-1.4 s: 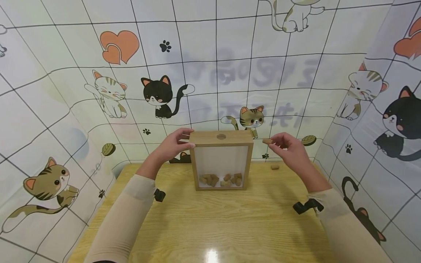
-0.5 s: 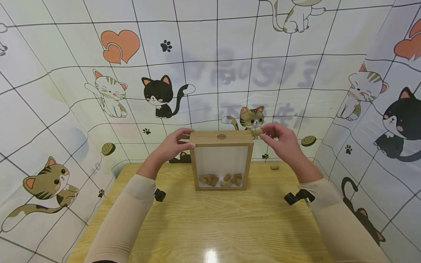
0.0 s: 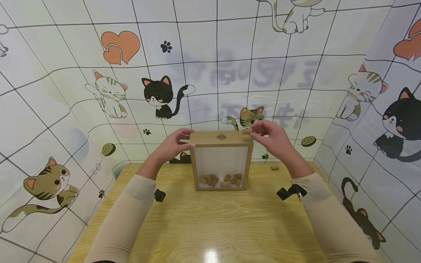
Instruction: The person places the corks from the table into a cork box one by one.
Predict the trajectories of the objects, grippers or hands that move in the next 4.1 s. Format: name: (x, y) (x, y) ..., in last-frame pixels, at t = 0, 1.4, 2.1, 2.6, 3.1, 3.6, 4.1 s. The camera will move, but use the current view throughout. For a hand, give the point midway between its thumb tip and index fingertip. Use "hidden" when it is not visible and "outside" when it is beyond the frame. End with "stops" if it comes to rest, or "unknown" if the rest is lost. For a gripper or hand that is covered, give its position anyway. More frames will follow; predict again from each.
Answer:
tan wine cork: (247, 131) (224, 131) (221, 135) hidden hidden hidden hidden
right hand: (254, 132) (229, 130) (223, 133) (224, 132) (236, 129) (264, 132) (274, 148)

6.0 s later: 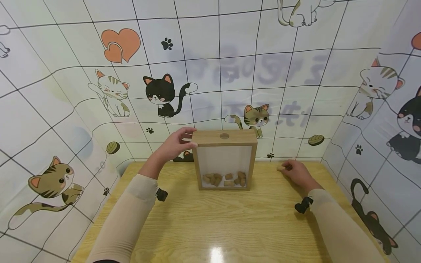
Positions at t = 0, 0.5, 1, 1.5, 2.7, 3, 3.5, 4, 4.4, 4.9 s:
tan wine cork: (281, 169) (281, 164) (280, 156) (276, 148) (263, 128) (253, 127) (238, 127) (228, 130) (224, 133) hidden
right hand: (284, 169) (285, 165) (282, 157) (280, 149) (265, 126) (257, 125) (242, 127) (232, 129) (228, 132) (227, 133)

